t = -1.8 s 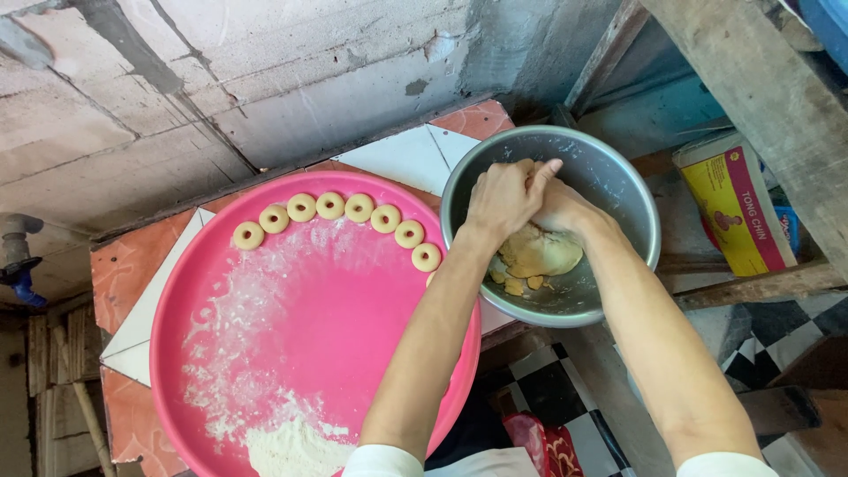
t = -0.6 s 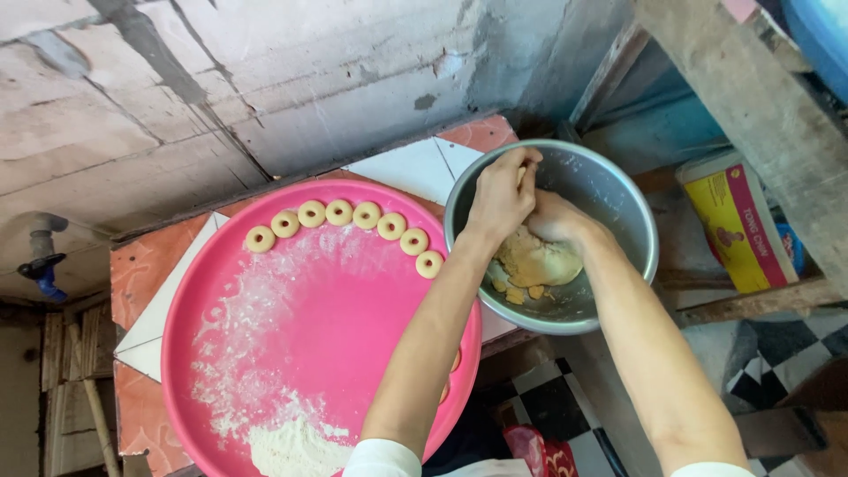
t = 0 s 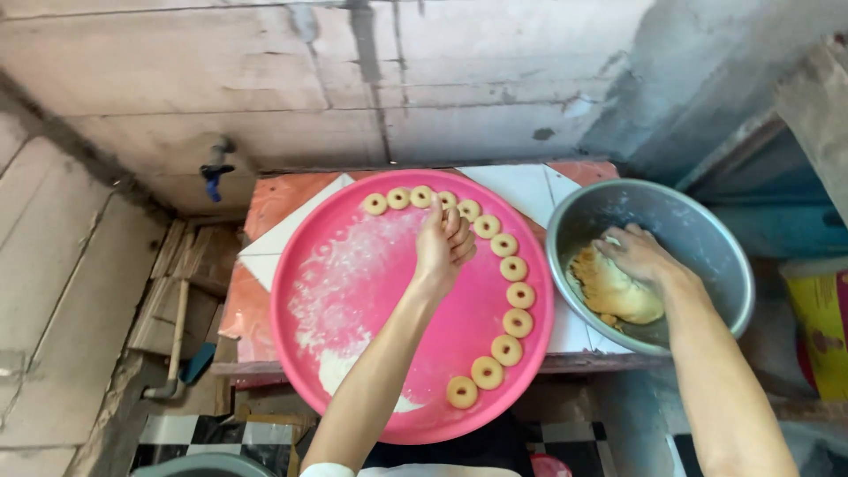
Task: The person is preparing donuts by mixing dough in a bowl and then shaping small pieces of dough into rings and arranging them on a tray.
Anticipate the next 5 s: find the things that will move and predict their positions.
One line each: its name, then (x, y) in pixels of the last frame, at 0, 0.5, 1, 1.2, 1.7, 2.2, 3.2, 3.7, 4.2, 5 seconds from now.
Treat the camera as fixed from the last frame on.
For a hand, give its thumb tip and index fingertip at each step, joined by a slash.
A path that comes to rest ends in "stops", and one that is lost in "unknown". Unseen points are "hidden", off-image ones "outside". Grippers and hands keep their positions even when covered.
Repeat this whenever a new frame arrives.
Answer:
small piece of dough: hidden (383, 255) (425, 275) (444, 264) (430, 278) (427, 281) (420, 283) (426, 285) (457, 291) (405, 280)
left hand: (430, 195)/(444, 237) (389, 253)/(393, 255) (403, 274)/(435, 246) (410, 267)/(421, 238) (435, 275)/(445, 278) (410, 262)/(439, 267) (425, 271)/(434, 273) (400, 256)/(440, 265) (450, 285)/(457, 307) (393, 257)/(412, 269)
right hand: (595, 241)/(601, 240) (600, 188)/(590, 182) (439, 242)/(420, 248) (442, 254)/(438, 272) (479, 280)/(469, 278) (624, 235)/(630, 230) (616, 242)/(622, 239) (623, 210)/(627, 202) (466, 302)/(455, 282) (596, 276)/(605, 252)

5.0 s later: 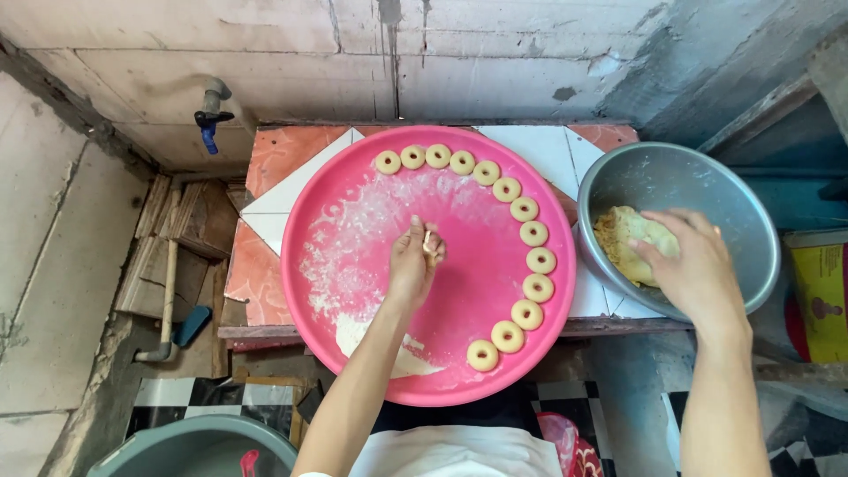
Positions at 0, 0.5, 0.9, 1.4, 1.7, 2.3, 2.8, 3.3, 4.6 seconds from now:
gray mixing bowl: (678, 231) (676, 210) (677, 183) stops
large lump of yellow dough: (633, 242) (644, 228) (647, 200) stops
small piece of dough: (428, 242) (431, 241) (433, 240) (436, 238) (450, 230) (461, 229) (454, 230) hidden (461, 225)
left hand: (415, 218)/(436, 230) (401, 217)/(409, 255) (431, 220)/(443, 219) (406, 235)/(447, 220) (451, 235)/(450, 198) (476, 258)/(464, 210) (465, 241)/(464, 207) (393, 207)/(420, 245) (434, 215)/(445, 196)
right hand: (634, 239)/(642, 215) (706, 250)/(694, 245) (665, 231)/(663, 218) (434, 239)/(437, 220) (445, 232)/(437, 239) (462, 210)/(455, 228) (460, 219)/(441, 217) (446, 220)/(426, 233) (465, 213)/(448, 216)

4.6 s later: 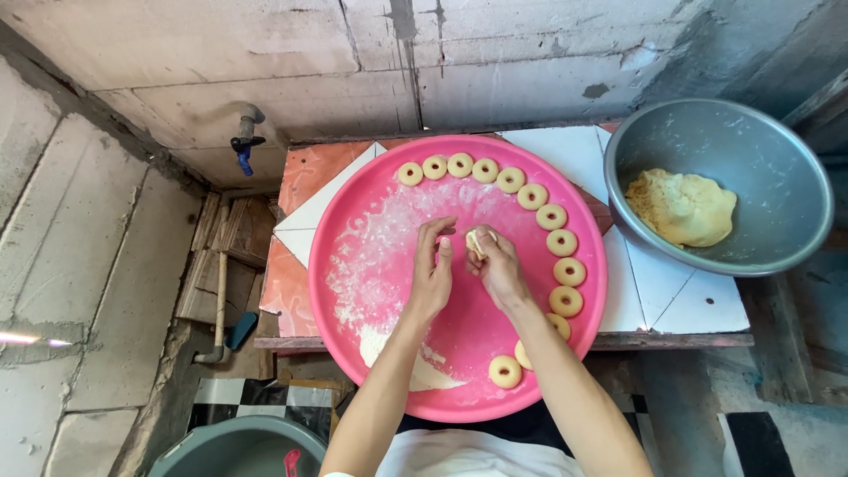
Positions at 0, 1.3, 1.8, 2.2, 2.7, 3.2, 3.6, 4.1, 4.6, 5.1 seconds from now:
small piece of dough: (476, 242) (426, 236) (450, 240) (445, 236) (451, 241) (448, 235) (441, 246) (462, 240) (488, 224) (491, 237)
left hand: (444, 236)/(456, 215) (430, 229)/(443, 223) (435, 229)/(455, 217) (451, 238)/(447, 219) (458, 240)/(461, 225) (444, 230)/(460, 231) (440, 239)/(453, 241) (426, 231)/(451, 215) (463, 236)/(467, 211) (456, 233)/(465, 219)
right hand: (479, 231)/(463, 233) (644, 197)/(647, 183) (686, 188)/(666, 168) (712, 134)/(699, 127) (462, 246)/(455, 240) (452, 246)/(454, 243) (465, 246)/(460, 225) (449, 262)/(457, 220) (494, 224)/(485, 222) (500, 214)/(486, 242)

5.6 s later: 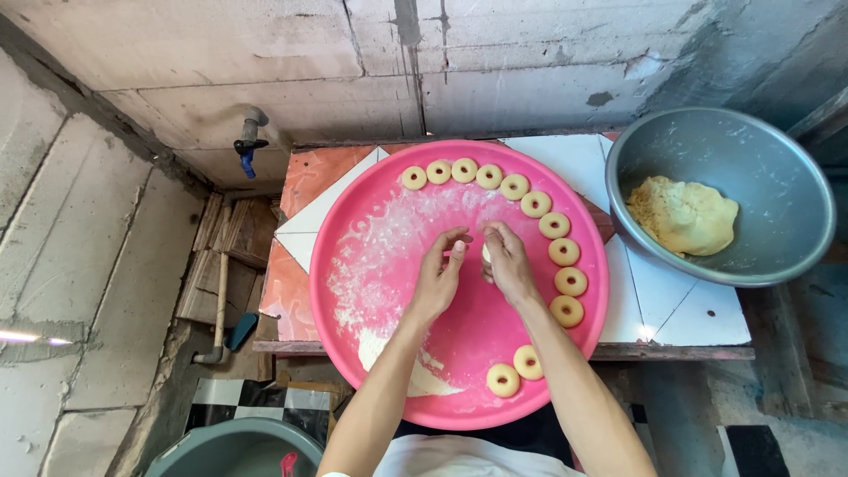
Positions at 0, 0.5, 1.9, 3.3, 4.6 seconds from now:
small piece of dough: (488, 253) (472, 252) (465, 235) (448, 252) hidden
left hand: (459, 242)/(469, 228) (489, 259)/(481, 224) (445, 238)/(461, 221) (418, 236)/(436, 208) (405, 227)/(414, 265)
right hand: (488, 232)/(478, 233) (481, 226)/(475, 208) (467, 237)/(464, 230) (437, 272)/(440, 244) (455, 248)/(448, 232)

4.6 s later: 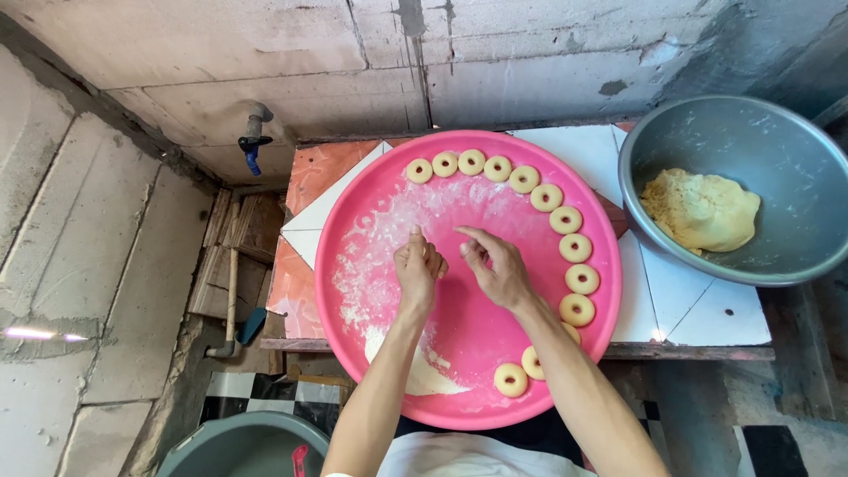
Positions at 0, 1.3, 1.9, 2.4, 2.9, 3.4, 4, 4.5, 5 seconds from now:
small piece of dough: hidden (472, 273) (471, 265) (473, 272) (463, 268) (471, 272) (464, 267) (457, 260) (471, 273)
left hand: (411, 227)/(421, 265) (446, 288)/(459, 254) (451, 276)/(464, 267) (441, 291)/(461, 263) (441, 291)/(462, 264) (444, 292)/(458, 244) (440, 274)/(458, 250) (444, 286)/(456, 245) (441, 291)/(456, 249)
right hand: (462, 248)/(455, 232) (479, 288)/(473, 287) (471, 264)/(469, 260) (483, 271)/(480, 279) (461, 266)/(463, 261) (474, 281)/(472, 232) (481, 284)/(472, 278) (460, 265)/(463, 251) (470, 252)/(475, 267)

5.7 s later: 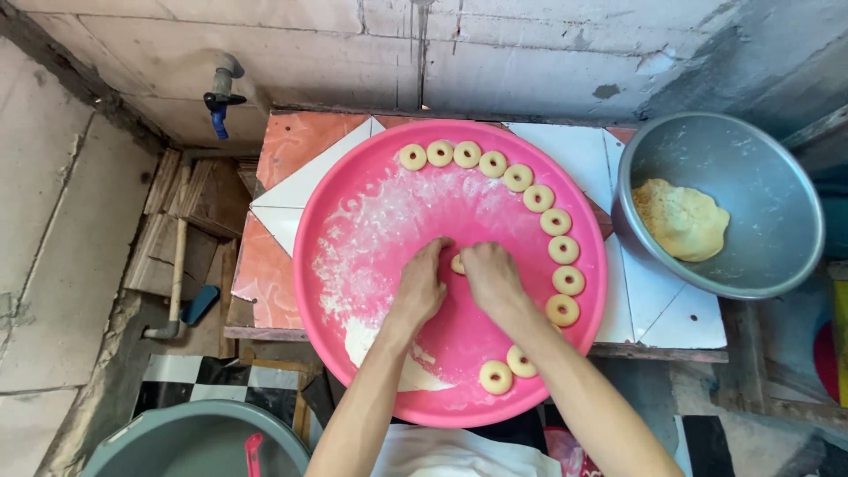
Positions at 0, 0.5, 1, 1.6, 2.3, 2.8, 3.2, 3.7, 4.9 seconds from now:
left hand: (435, 286)/(452, 242) (443, 288)/(454, 247) (438, 284)/(454, 244) (436, 268)/(459, 241) (451, 260)/(457, 245) (430, 287)/(447, 277) (458, 263)/(451, 256) (451, 258)/(449, 223) (450, 269)/(458, 260)
right hand: (473, 271)/(469, 275) (453, 260)/(462, 246) (459, 262)/(464, 245) (474, 274)/(463, 261) (472, 252)/(462, 251) (610, 264)/(614, 252) (607, 268)/(616, 247) (599, 267)/(609, 244) (598, 264)/(607, 244)

